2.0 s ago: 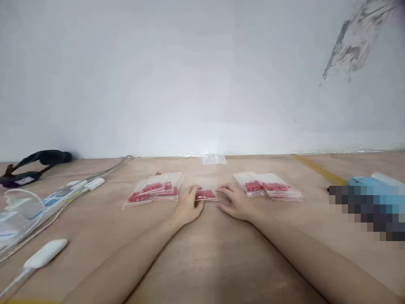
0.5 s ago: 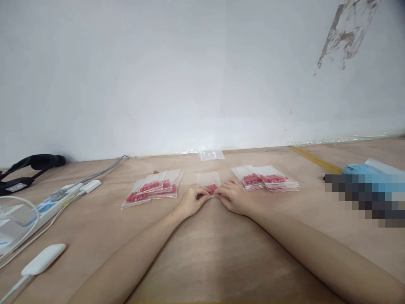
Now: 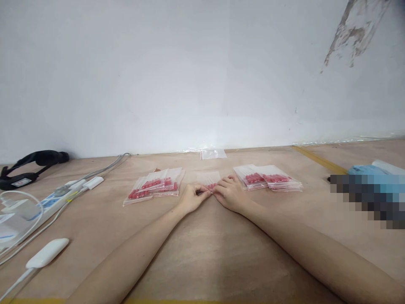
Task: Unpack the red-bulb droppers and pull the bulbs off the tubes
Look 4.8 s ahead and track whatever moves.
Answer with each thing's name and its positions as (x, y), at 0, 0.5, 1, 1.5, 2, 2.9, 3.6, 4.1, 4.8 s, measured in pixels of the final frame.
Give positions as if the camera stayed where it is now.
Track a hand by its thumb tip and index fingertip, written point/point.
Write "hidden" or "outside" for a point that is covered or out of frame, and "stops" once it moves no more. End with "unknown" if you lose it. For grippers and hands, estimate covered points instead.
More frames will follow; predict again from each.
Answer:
clear zip bag: (208, 182) (207, 181) (210, 188) (212, 192) (209, 192) (208, 192) (208, 192) (203, 189) (204, 195)
bunch of red-bulb droppers: hidden hidden hidden hidden hidden hidden (217, 187) (239, 165) (231, 179)
left hand: (211, 192)/(212, 193) (208, 190)/(211, 194) (205, 188)/(208, 179) (209, 198)/(211, 190) (208, 198)/(211, 187) (205, 195)/(207, 184) (205, 196)/(207, 186) (202, 193)/(204, 186) (200, 205)/(204, 192)
right hand: (215, 191)/(214, 193) (211, 194)/(211, 195) (224, 196)/(223, 198) (223, 188)/(221, 190) (218, 201)/(217, 194) (214, 196)/(214, 189) (217, 195)/(213, 189) (241, 169)/(236, 163) (227, 190)/(225, 191)

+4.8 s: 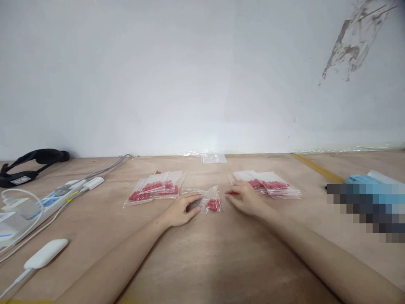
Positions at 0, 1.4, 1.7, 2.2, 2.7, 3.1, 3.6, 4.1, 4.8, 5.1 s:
clear zip bag: (205, 199) (202, 198) (203, 197) (203, 198) (205, 207) (206, 209) (203, 213) (146, 184) stops
clear zip bag: (167, 180) (167, 180) (167, 180) (167, 180) (167, 180) (167, 180) (167, 180) (167, 180) (171, 179) (198, 185)
bunch of red-bulb droppers: (211, 204) (219, 192) (238, 175) (227, 187) stops
left hand: (200, 209)/(205, 196) (199, 203)/(203, 191) (197, 203)/(200, 195) (200, 206)/(201, 198) (203, 216)/(209, 197) (203, 221)/(206, 198) (200, 204)/(196, 202) (141, 179)/(134, 173) (175, 179)/(177, 180) (207, 193)/(208, 193)
right hand: (228, 195)/(225, 197) (223, 195)/(217, 192) (238, 178)/(235, 174) (221, 194)/(226, 191) (217, 202)/(211, 192) (217, 222)/(210, 202) (222, 212)/(218, 206) (224, 210)/(220, 208) stops

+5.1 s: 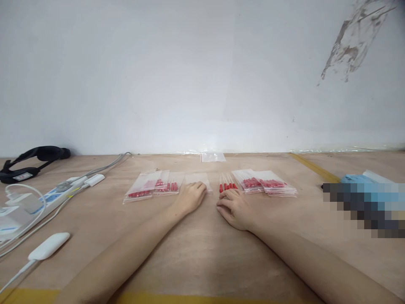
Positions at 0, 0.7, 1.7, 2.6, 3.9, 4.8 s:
clear zip bag: (196, 183) (198, 184) (200, 186) (204, 200) (203, 206) (201, 206)
left hand: (205, 190)/(206, 191) (201, 193)/(201, 195) (206, 196)/(209, 198) (203, 208)/(209, 199) (200, 212)/(207, 198) (199, 211)/(206, 199)
right hand: (221, 207)/(217, 208) (211, 195)/(212, 196) (210, 195)/(210, 197) (217, 201)/(214, 201) (216, 213)/(211, 204) (211, 216)/(213, 213)

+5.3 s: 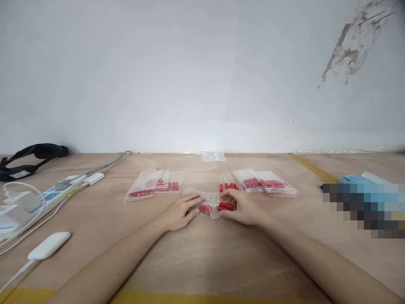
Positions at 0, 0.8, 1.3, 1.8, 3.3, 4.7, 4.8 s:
bunch of red-bulb droppers: (221, 206) (221, 176) (220, 185) stops
red-bulb dropper: hidden hidden hidden hidden (193, 180) (201, 177) (206, 180)
bunch of red-bulb droppers: (203, 209) (199, 207) (196, 210) (196, 210) (199, 208) (212, 178) (212, 180)
left hand: (198, 210)/(206, 198) (197, 201)/(200, 190) (212, 185)/(214, 180) (216, 183)/(217, 180) (200, 210)/(205, 192) (200, 181)/(199, 176) (205, 181)/(204, 179)
right hand: (223, 211)/(222, 200) (223, 178)/(221, 176) (215, 191)/(218, 184) (223, 188)/(221, 188) (205, 213)/(202, 215) (215, 182)/(211, 183) (213, 184)/(211, 186)

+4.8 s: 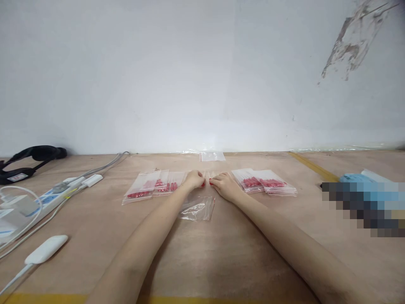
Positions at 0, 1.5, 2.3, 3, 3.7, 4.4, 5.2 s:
clear zip bag: (196, 209) (192, 218) (144, 183) stops
clear zip bag: (170, 182) (170, 182) (169, 182) (194, 198) (193, 198) (203, 221) (205, 215)
left hand: (203, 182)/(203, 179) (190, 204)/(188, 206) (166, 196)/(168, 194) (202, 206)/(203, 211) (204, 208)/(205, 211) (200, 217)/(206, 206) (206, 225)/(208, 205)
right hand: (212, 184)/(209, 186) (219, 217)/(212, 214) (220, 213)/(213, 211) (215, 205)/(211, 208) (209, 207)/(208, 210) (220, 211)/(220, 213) (213, 210)/(210, 209)

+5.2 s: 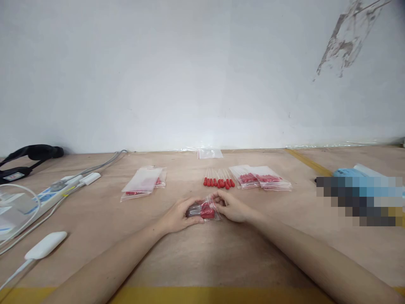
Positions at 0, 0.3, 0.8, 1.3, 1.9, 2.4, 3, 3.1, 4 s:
bunch of red-bulb droppers: hidden hidden hidden (210, 204) (210, 199) (236, 168) (216, 178) stops
left hand: (203, 220)/(205, 201) (203, 218)/(205, 200) (203, 218)/(206, 201) (203, 211)/(205, 200) (202, 214)/(203, 200) (197, 212)/(199, 200) (198, 213)/(199, 201) (198, 213)/(199, 201) (202, 217)/(206, 199)
right hand: (211, 206)/(208, 204) (213, 211)/(207, 205) (212, 207)/(205, 196) (212, 220)/(206, 206) (211, 204)/(209, 203) (242, 164)/(239, 163) (214, 185)/(211, 181) (216, 184)/(213, 181) (212, 208)/(208, 209)

